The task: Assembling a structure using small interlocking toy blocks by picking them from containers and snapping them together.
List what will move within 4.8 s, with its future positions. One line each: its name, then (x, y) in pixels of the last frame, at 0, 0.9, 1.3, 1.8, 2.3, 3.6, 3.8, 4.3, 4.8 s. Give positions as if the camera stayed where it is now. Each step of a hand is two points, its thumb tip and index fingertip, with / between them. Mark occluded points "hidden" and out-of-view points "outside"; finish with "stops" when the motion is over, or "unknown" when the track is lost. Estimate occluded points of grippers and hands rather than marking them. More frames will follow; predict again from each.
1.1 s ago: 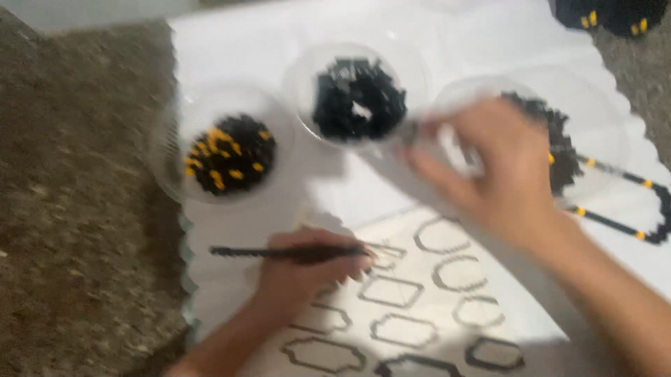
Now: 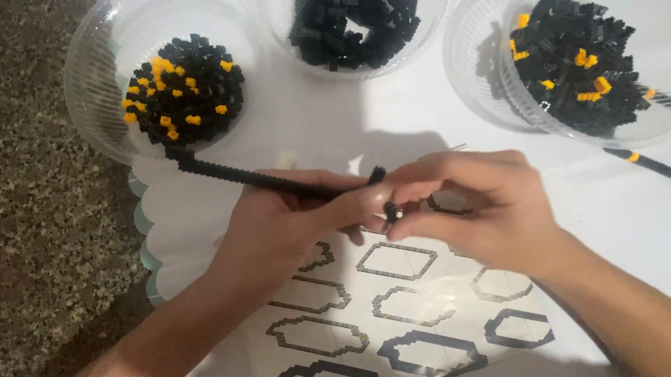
long black block assembly: (279, 184) (278, 235) (284, 241) (287, 250) (287, 252) (283, 256) (280, 254) (280, 239) (282, 239)
small black block: (392, 213) (422, 154) (418, 165) (414, 172) (406, 162) (400, 173) (399, 173) (400, 218) (387, 227)
left hand: (379, 196)/(381, 192) (322, 208)/(380, 209) (344, 230)/(384, 229) (349, 244)/(388, 244) (352, 248)/(391, 260) (371, 272)/(385, 255) (374, 272)/(386, 250) (372, 265)/(383, 247) (368, 265)/(381, 245)
right hand: (392, 240)/(389, 196) (410, 169)/(429, 158) (401, 182)/(420, 170) (399, 188)/(422, 186) (412, 172)/(406, 156) (410, 168)/(413, 169) (401, 172)/(401, 166) (408, 216)/(397, 213) (395, 224)/(390, 233)

